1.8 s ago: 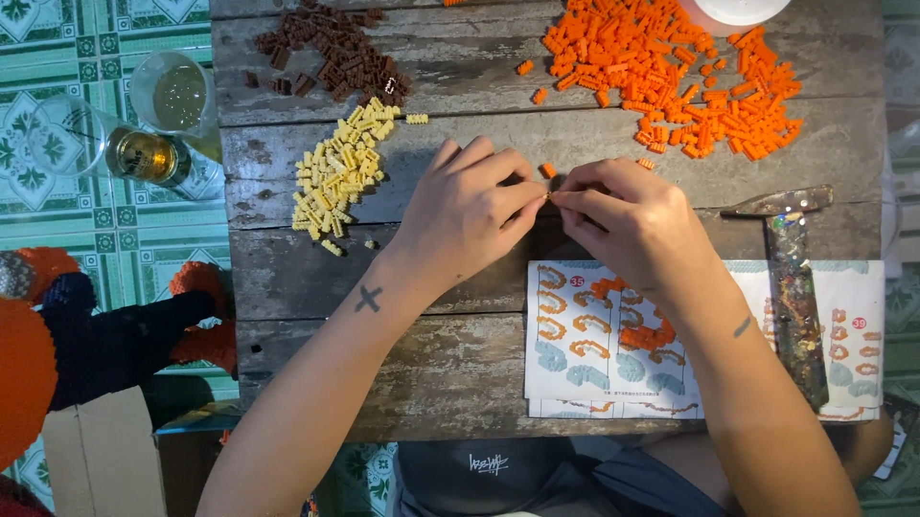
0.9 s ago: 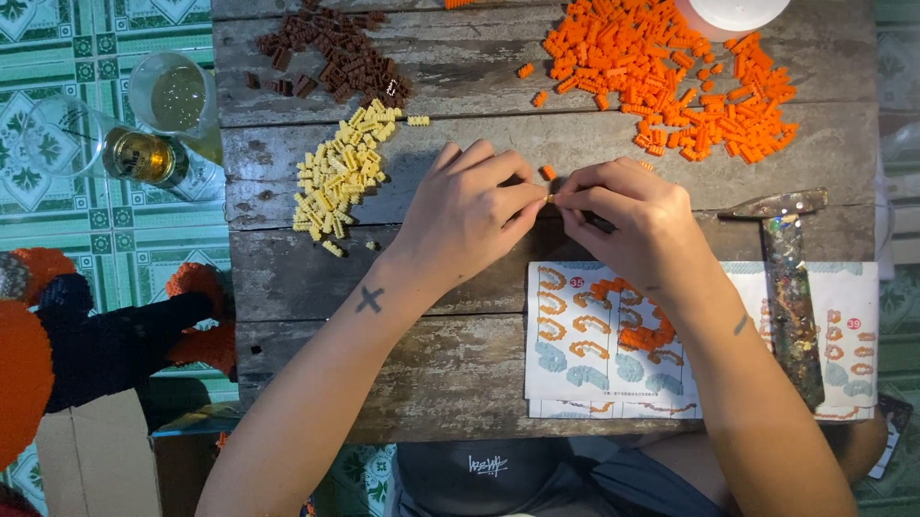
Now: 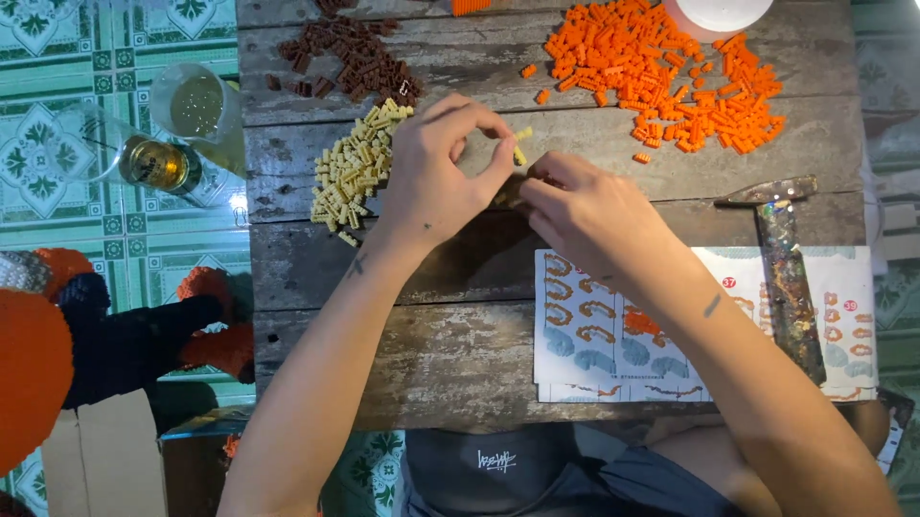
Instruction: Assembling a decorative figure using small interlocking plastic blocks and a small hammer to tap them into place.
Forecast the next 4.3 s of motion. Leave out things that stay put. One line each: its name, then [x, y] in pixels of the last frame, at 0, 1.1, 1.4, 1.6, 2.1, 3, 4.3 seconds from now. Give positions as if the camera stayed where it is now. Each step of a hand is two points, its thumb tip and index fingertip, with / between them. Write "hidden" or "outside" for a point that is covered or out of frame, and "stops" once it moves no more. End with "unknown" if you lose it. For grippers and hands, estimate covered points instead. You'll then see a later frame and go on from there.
yellow block strip: [517, 152] [541, 194] [540, 194] [541, 197] [538, 201] [546, 194] [558, 193]
left hand: [514, 140]/[511, 143] [530, 192]/[526, 199] [531, 193]/[525, 198] [531, 193]/[524, 199] [532, 209]/[521, 200] [534, 195]/[543, 187] [547, 195]/[549, 199]
right hand: [534, 204]/[541, 200] [564, 200]/[568, 199] [565, 199]/[567, 198] [563, 204]/[565, 202] [517, 154]/[508, 142] [630, 192]/[607, 183] [576, 207]/[572, 200]

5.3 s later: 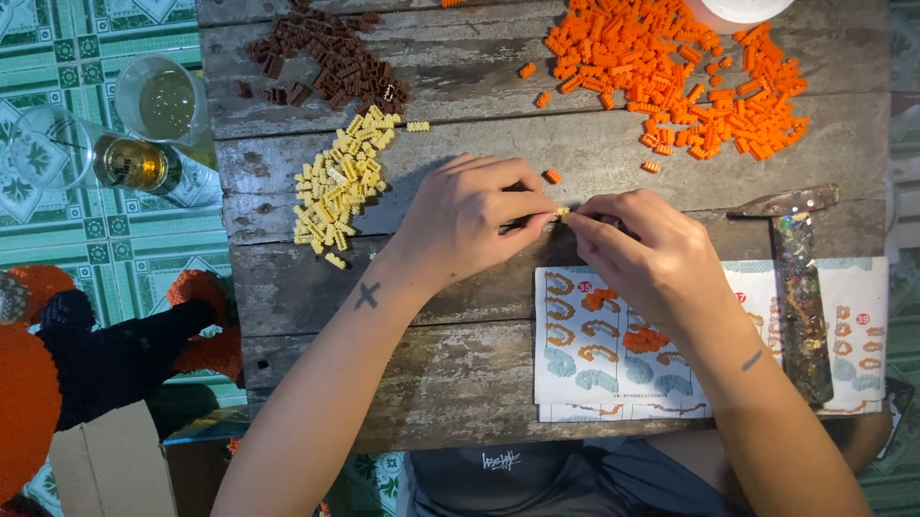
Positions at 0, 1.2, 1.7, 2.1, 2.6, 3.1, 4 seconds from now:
yellow block strip: [559, 213] [540, 192] [559, 198] [551, 200] [559, 210] [562, 212] [569, 210]
left hand: [545, 212]/[549, 216] [538, 173]/[551, 177] [553, 201]/[556, 188] [550, 206]/[557, 188] [568, 217]/[579, 202] [556, 210]/[564, 199] [559, 206]/[567, 203]
right hand: [580, 225]/[575, 222] [542, 232]/[531, 222] [603, 203]/[606, 201] [617, 198]/[617, 197] [618, 206]/[617, 191] [619, 211]/[607, 202] [589, 220]/[588, 218]

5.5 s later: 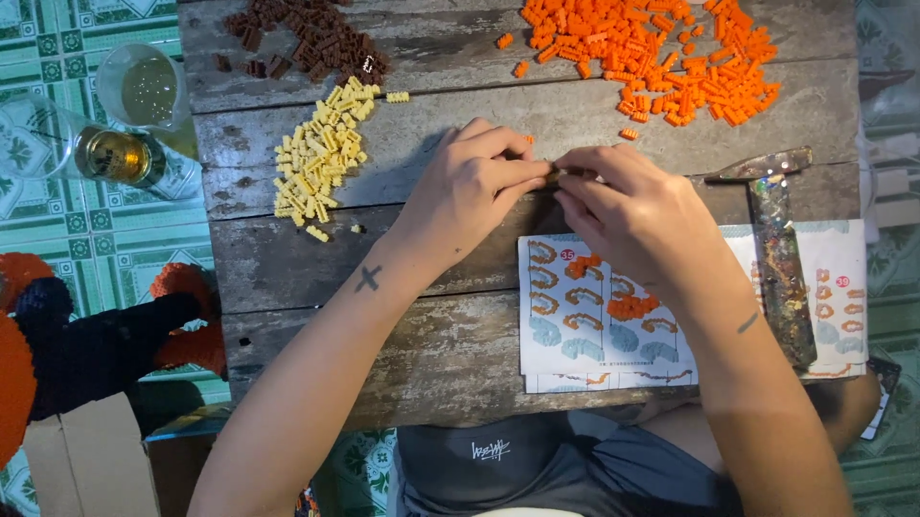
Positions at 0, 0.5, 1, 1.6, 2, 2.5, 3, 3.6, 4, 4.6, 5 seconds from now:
small orange block ring: [615, 293] [615, 293] [615, 293] [602, 269] [601, 269] [602, 277] [615, 288] [613, 304] [613, 317] [617, 243] [543, 104]
yellow block strip: [552, 175] [575, 191] [596, 279] [597, 278] [598, 278] [599, 278] [607, 282] [605, 301] [607, 322] [566, 201] [533, 101]
left hand: [541, 178]/[550, 172] [540, 191]/[551, 170] [576, 242]/[583, 237] [577, 268]/[575, 264] [578, 267]/[572, 265] [579, 267]/[580, 259] [547, 171]/[564, 175] [548, 179]/[564, 182] [551, 181]/[567, 176] [540, 174]/[564, 154] [536, 145]/[525, 121]
right hand: [566, 190]/[568, 186] [616, 202]/[596, 186] [623, 303]/[613, 287] [604, 280]/[599, 274] [607, 280]/[597, 274] [632, 283]/[604, 261] [642, 282]/[634, 260] [657, 288]/[633, 265] [636, 306]/[628, 284] [618, 246]/[619, 219] [545, 144]/[546, 117]

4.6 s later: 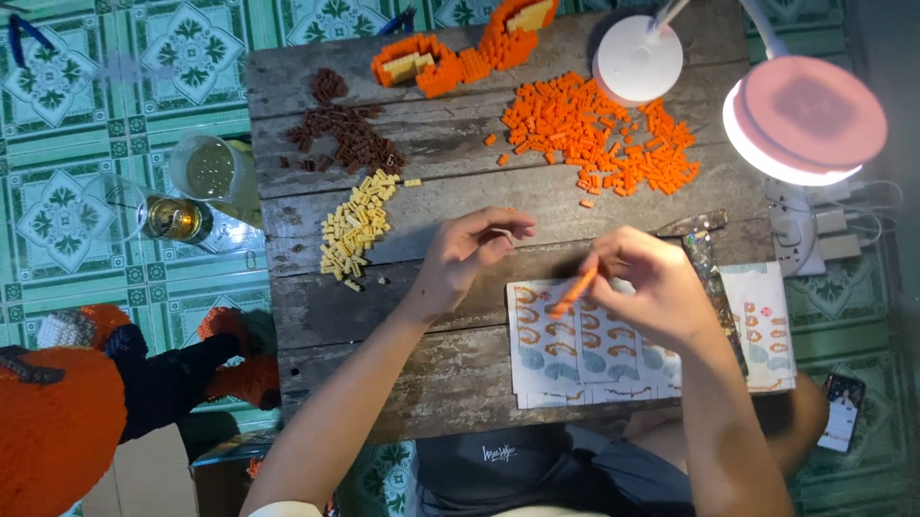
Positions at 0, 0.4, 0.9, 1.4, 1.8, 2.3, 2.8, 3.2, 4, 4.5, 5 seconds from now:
small orange block ring: [578, 287] [518, 190] [522, 193] [519, 191] [530, 186] [603, 345] [615, 348] [617, 340] [540, 314] stops
orange block two-eared model: [471, 63] [471, 63] [471, 63] [471, 63] [471, 63] [476, 65] [491, 145] [603, 310] [613, 310] [612, 308] [596, 315]
yellow block strip: [540, 256] [511, 187] [521, 186] [516, 188] [527, 174] [594, 334] [606, 342] [607, 335] [530, 311] stops
left hand: [515, 243]/[534, 224] [514, 219]/[507, 197] [512, 219]/[508, 194] [515, 218]/[509, 196] [499, 204]/[493, 175] [443, 105]/[409, 22] [445, 192]/[425, 131] [535, 349]/[535, 294] [520, 314]/[522, 290] stops
right hand: [581, 289]/[580, 268] [522, 215]/[522, 196] [524, 214]/[524, 194] [514, 216]/[520, 193] [539, 205]/[545, 158] [621, 352]/[602, 329] [624, 382]/[628, 342] [627, 373]/[633, 342] [554, 346]/[542, 296] [574, 345]/[571, 286] [661, 340]/[685, 300]

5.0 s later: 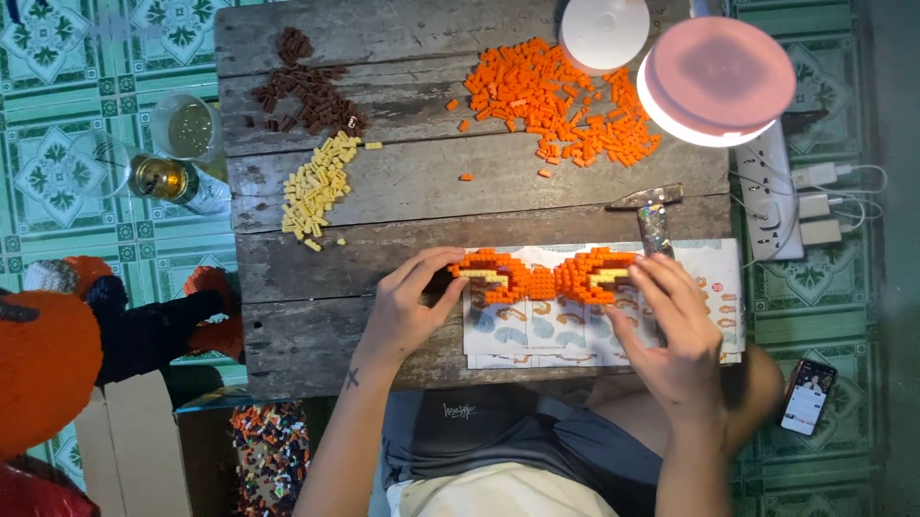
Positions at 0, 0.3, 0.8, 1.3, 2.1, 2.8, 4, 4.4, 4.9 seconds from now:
small glittery hammer: [655, 241] [655, 241] [660, 258] [680, 247] [567, 326] [539, 309] [502, 305] [484, 310] [498, 315]
orange block two-eared model: [542, 281] [545, 280] [549, 277] [547, 275] [541, 274] [537, 277] [523, 281] stops
left hand: [464, 276]/[468, 255] [465, 281]/[463, 257] [464, 280]/[461, 260] [462, 281]/[460, 258] [460, 282]/[459, 255] [457, 284]/[456, 255] [457, 284]/[447, 239] stops
right hand: [603, 308]/[626, 269] [665, 292]/[664, 269] [643, 296]/[673, 248] [682, 290]/[700, 235] [570, 375]/[576, 320] [546, 355]/[546, 304] [513, 347]/[507, 298] [504, 353]/[494, 305] [515, 357]/[507, 311]

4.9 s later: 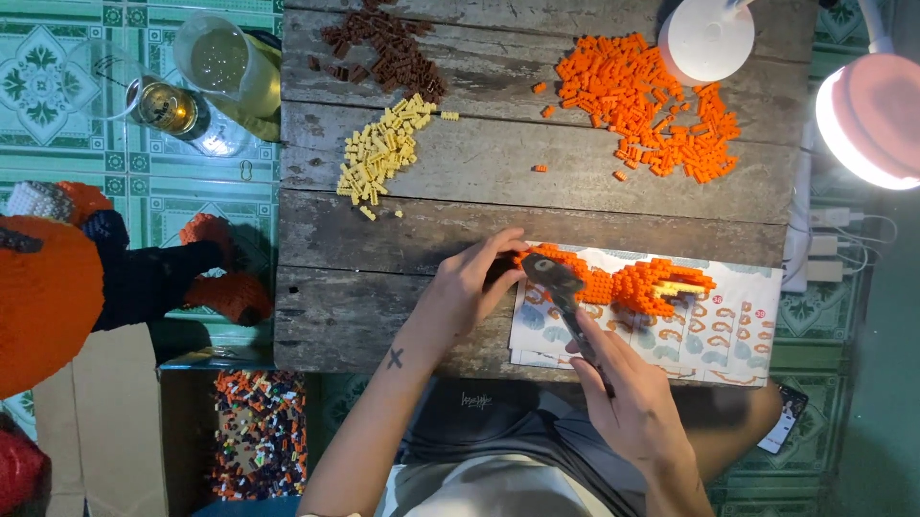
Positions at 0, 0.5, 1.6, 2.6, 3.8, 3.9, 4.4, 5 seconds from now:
small glittery hammer: [574, 319] [561, 311] [590, 330] [614, 340] [599, 351] [601, 352] [632, 358] [617, 354]
yellow block strip: [562, 278] [563, 278] [535, 269] [546, 271] stops
right hand: [578, 362]/[579, 315] [569, 358]/[571, 308] [592, 379]/[611, 323] [615, 388]/[637, 339] [601, 401]/[609, 356] [601, 402]/[612, 360] [623, 402]/[638, 359] [625, 407]/[630, 361]

